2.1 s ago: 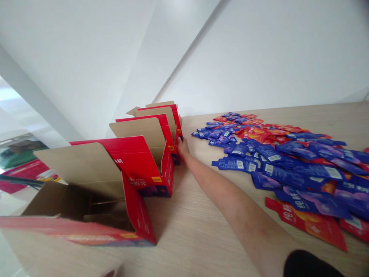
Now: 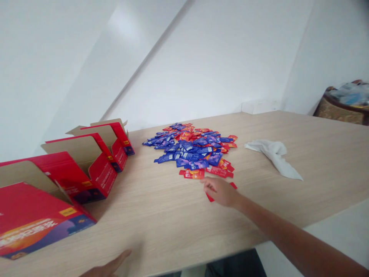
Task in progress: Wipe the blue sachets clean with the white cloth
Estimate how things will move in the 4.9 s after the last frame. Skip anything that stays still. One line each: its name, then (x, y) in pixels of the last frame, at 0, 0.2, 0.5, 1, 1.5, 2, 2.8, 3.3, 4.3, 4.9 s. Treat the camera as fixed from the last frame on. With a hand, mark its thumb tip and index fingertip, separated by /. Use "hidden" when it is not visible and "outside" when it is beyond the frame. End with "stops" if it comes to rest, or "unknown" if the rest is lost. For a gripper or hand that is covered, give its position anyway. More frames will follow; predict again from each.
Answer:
blue sachet: (198, 165) (198, 165) (193, 165) (177, 201) (170, 207) (172, 211) (174, 216) (171, 210) stops
white cloth: (274, 155) (274, 155) (274, 155) (274, 155) (274, 155) (266, 152) (171, 199) (183, 192) (190, 191) (186, 196)
right hand: (206, 188)/(201, 183) (209, 165)/(206, 158) (202, 166)/(197, 161) (178, 215)/(173, 200) (180, 197)/(183, 187) (258, 146)/(264, 143) (178, 207)/(171, 196) (178, 193)/(176, 191) (175, 199)/(168, 200) (171, 207)/(164, 210)

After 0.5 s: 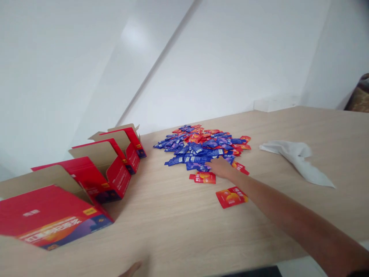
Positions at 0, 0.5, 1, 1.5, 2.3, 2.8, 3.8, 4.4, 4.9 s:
blue sachet: (203, 168) (187, 205) (181, 212) (182, 215) (185, 220) (182, 214) (185, 215) stops
white cloth: (296, 158) (296, 158) (296, 158) (285, 154) (182, 204) (194, 197) (201, 195) (196, 200) (199, 195)
right hand: (212, 169)/(206, 164) (189, 220)/(183, 205) (191, 202)/(193, 191) (274, 147)/(282, 144) (189, 212)/(181, 200) (189, 197)/(186, 195) (185, 203)/(178, 204) (182, 211)/(175, 214) (183, 205)/(178, 207)

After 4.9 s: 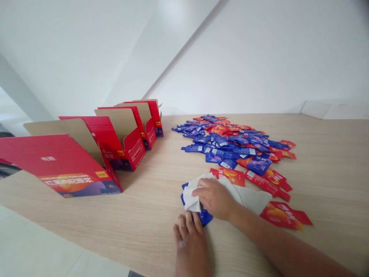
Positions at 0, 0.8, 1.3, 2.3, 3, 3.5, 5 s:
white cloth: (224, 195) (216, 200) (216, 198) (223, 187) (225, 185) (222, 188) (222, 190)
right hand: (199, 198)/(192, 199) (195, 212)/(190, 212) (195, 205)/(187, 202) (203, 195)/(193, 194) (202, 195)/(190, 191) (200, 203)/(189, 202) (199, 203)/(187, 204)

